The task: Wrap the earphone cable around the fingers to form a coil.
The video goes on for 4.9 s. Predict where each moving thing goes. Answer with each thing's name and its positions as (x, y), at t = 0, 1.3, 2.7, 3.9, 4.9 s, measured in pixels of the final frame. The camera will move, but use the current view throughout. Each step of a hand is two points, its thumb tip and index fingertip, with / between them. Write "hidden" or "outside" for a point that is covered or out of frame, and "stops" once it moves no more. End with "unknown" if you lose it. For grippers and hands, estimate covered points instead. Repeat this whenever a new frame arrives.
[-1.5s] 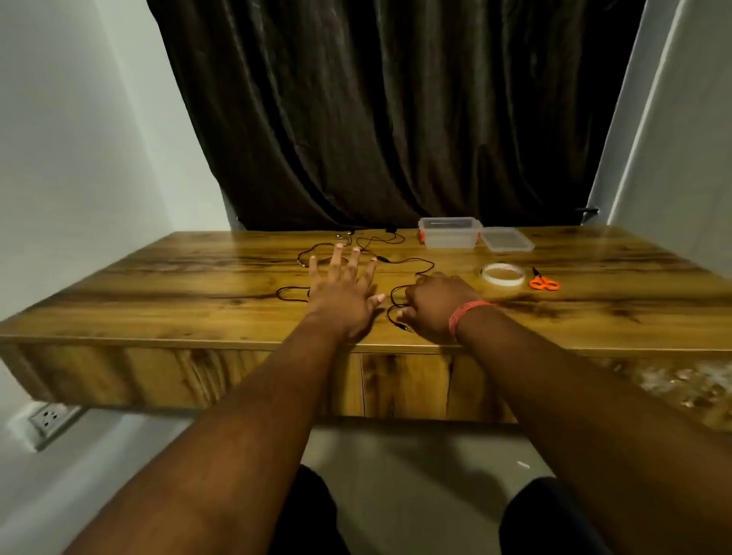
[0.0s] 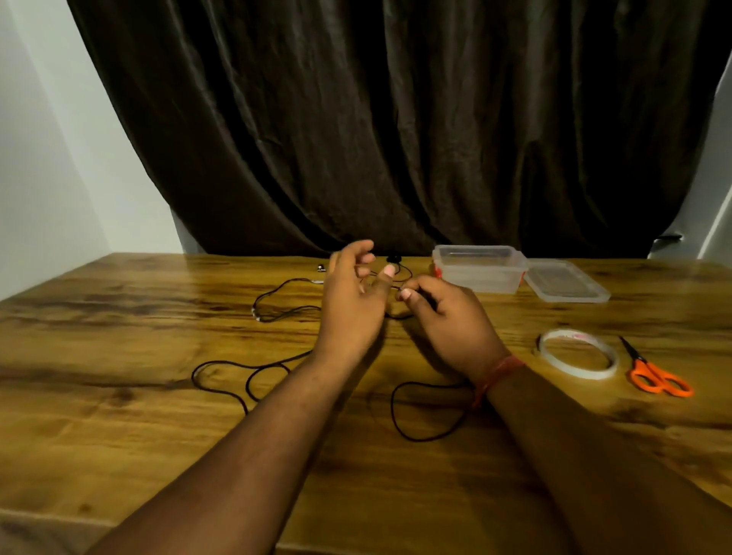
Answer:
left hand: (387, 267)/(377, 243) (389, 276)/(408, 271) (404, 292)/(422, 311) (407, 293)/(419, 312) (404, 285)/(416, 299)
right hand: (406, 292)/(400, 299) (408, 288)/(399, 299) (421, 287)/(417, 293) (420, 288)/(418, 294) (410, 312)/(414, 316)

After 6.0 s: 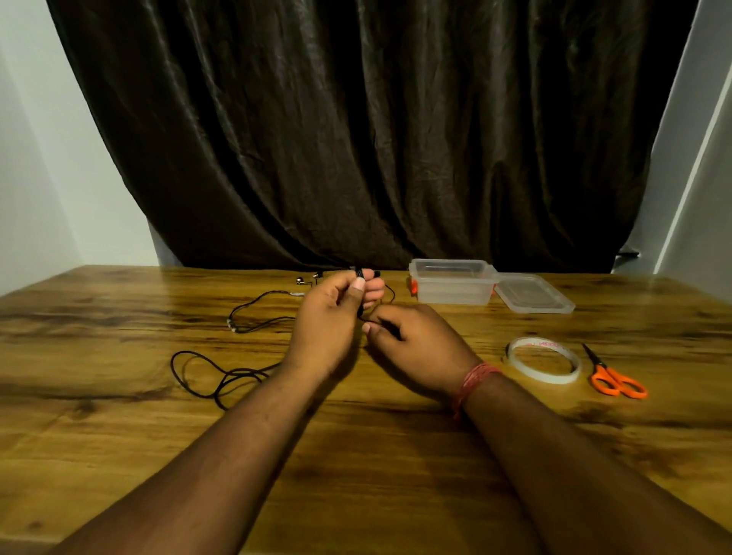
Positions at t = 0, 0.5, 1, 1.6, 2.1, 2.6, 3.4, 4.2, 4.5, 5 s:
black earphones: (361, 298) (387, 299) (374, 297) (378, 304) (382, 311) (364, 290) (375, 332) (384, 308) (376, 311) (381, 317)
left hand: (362, 282)/(378, 276) (380, 307)/(396, 321) (365, 281)/(385, 273) (373, 296)/(388, 309) (374, 296)/(395, 294) (354, 276)/(374, 268) (380, 311)/(393, 320) (371, 297)/(383, 298) stops
right hand: (367, 324)/(376, 336) (388, 294)/(400, 300) (380, 314)/(374, 322) (386, 297)/(383, 306) (401, 287)/(397, 299) (365, 322)/(374, 339) (389, 299)/(390, 302) (396, 294)/(375, 289) (383, 295)/(370, 289) (387, 295)/(380, 305)

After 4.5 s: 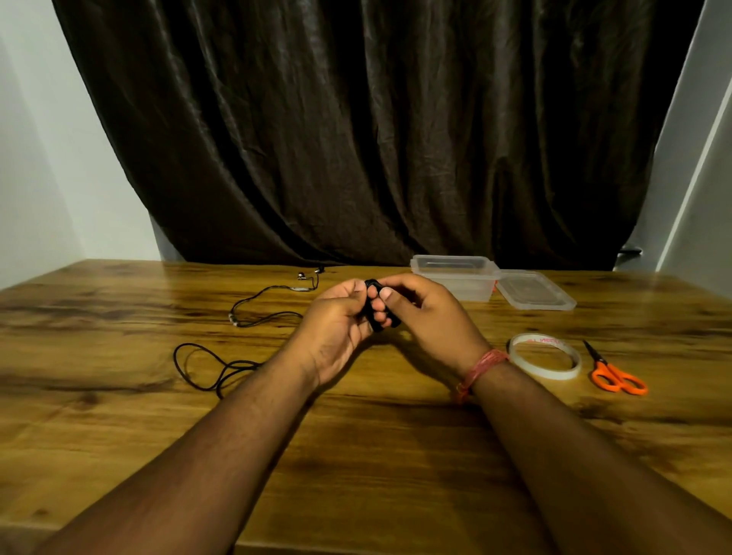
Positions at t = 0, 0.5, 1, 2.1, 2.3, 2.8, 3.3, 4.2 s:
black earphones: (377, 306) (382, 312) (384, 310) (383, 326) (385, 325) (389, 308) (389, 308) (393, 318)
left hand: (367, 292)/(383, 291) (370, 296)/(385, 294) (365, 292)/(380, 297) (377, 293)/(381, 321) (377, 293)/(384, 319) (372, 296)/(385, 284) (376, 287)/(381, 289) (382, 311)/(400, 308)
right hand: (385, 290)/(372, 284) (389, 290)/(381, 299) (394, 280)/(375, 294) (381, 302)/(383, 300) (385, 299)/(387, 300) (394, 290)/(394, 292) stops

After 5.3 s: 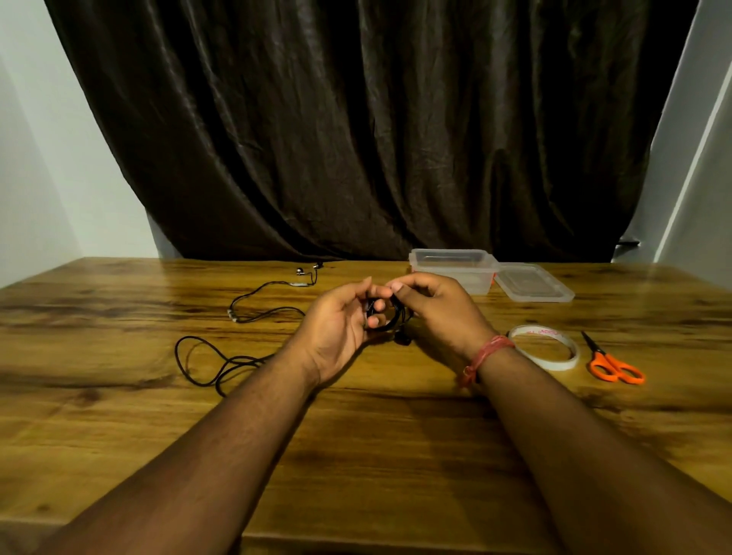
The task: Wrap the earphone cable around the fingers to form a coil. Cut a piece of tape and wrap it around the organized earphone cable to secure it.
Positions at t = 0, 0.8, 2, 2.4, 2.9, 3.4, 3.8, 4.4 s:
black earphones: (389, 316) (380, 317) (367, 307) (364, 307) (366, 308) (374, 323) stops
roll of clear tape: (543, 347) (531, 348) (415, 309) (416, 311) (417, 312) (414, 311) (419, 319) (425, 316)
left hand: (370, 281)/(391, 295) (369, 279)/(391, 291) (392, 307)/(390, 300) (392, 310)/(390, 311) (394, 314)/(391, 307) (393, 314)/(393, 314) (382, 306)/(390, 308) (372, 293)/(378, 295)
right hand: (391, 281)/(382, 285) (510, 350)/(522, 352) (419, 317)/(409, 310) (424, 314)/(410, 307) (426, 314)/(410, 308) (426, 312)/(413, 311) (429, 308)/(415, 312) (441, 302)/(428, 311)

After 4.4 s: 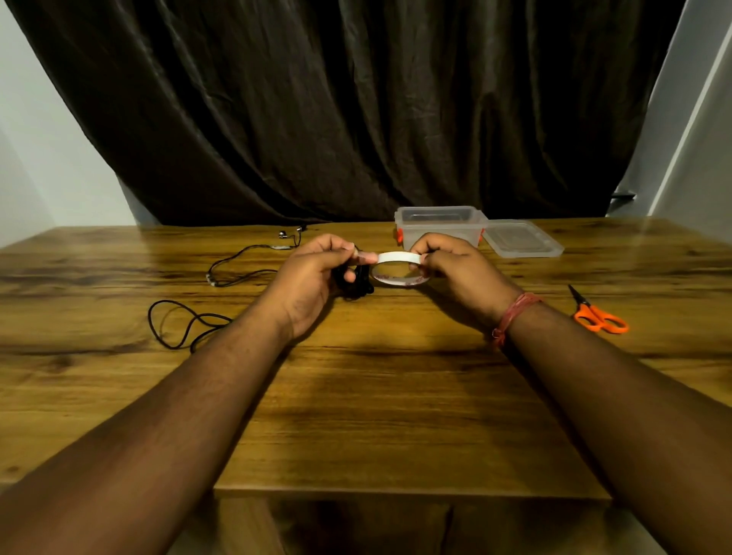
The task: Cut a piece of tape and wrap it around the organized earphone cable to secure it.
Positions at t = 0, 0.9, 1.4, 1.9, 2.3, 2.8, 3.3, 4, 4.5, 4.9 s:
black earphones: (355, 280) (351, 274) (346, 273) (346, 272) (343, 271) (344, 271) (344, 271) (345, 271) (350, 270) (351, 267)
roll of clear tape: (400, 269) (399, 267) (393, 263) (389, 260) (384, 260) (386, 262) (386, 262) (382, 262) (400, 258) (404, 254)
orange-handled scissors: (592, 314) (592, 314) (569, 316) (545, 319) (487, 297) (482, 294) (472, 297) (400, 255) (375, 282) (378, 278)
left hand: (349, 249)/(354, 251) (342, 243)/(343, 246) (340, 247)/(339, 247) (337, 246)/(336, 244) (333, 246)/(332, 244) (336, 245)/(336, 244) (335, 245)/(336, 244) (340, 246)/(340, 245) (349, 246)/(346, 245) (350, 245)/(347, 244)

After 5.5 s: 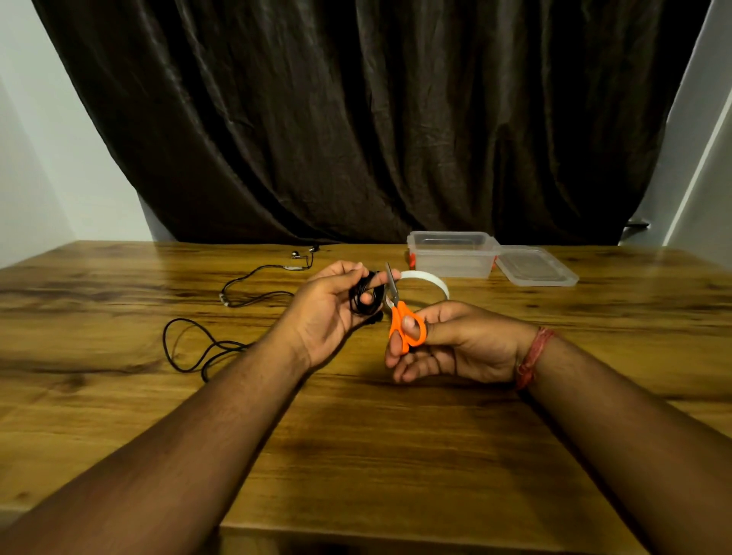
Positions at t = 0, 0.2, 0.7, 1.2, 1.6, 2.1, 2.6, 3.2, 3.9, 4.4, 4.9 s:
black earphones: (367, 295) (367, 296) (366, 297) (368, 299) (364, 298) (363, 297) (369, 301) (392, 326) (397, 325) (413, 334) (424, 324)
roll of clear tape: (419, 294) (416, 297) (418, 299) (409, 342) (409, 342) (405, 345) (459, 337) (457, 336) (457, 336) hidden hidden
orange-handled scissors: (401, 316) (412, 311) (531, 316) (545, 332) (537, 343) stops
left hand: (366, 273)/(367, 274) (367, 272)/(366, 275) (362, 274)/(363, 275) (362, 275)/(365, 277) (358, 272)/(360, 275) (357, 270)/(361, 273) (365, 276)/(369, 278) (400, 296)/(404, 301) (396, 287)/(410, 300) (412, 291)/(427, 298) (414, 296)/(429, 290)
right hand: (400, 325)/(389, 351) (413, 320)/(400, 345) (529, 333)/(559, 332) (552, 342)/(560, 337) (537, 348)/(561, 342) (401, 365)/(405, 356) (433, 321)/(439, 314) (403, 311)/(405, 306) (441, 269)/(440, 279) (435, 259)/(438, 266) (440, 258)/(440, 262)

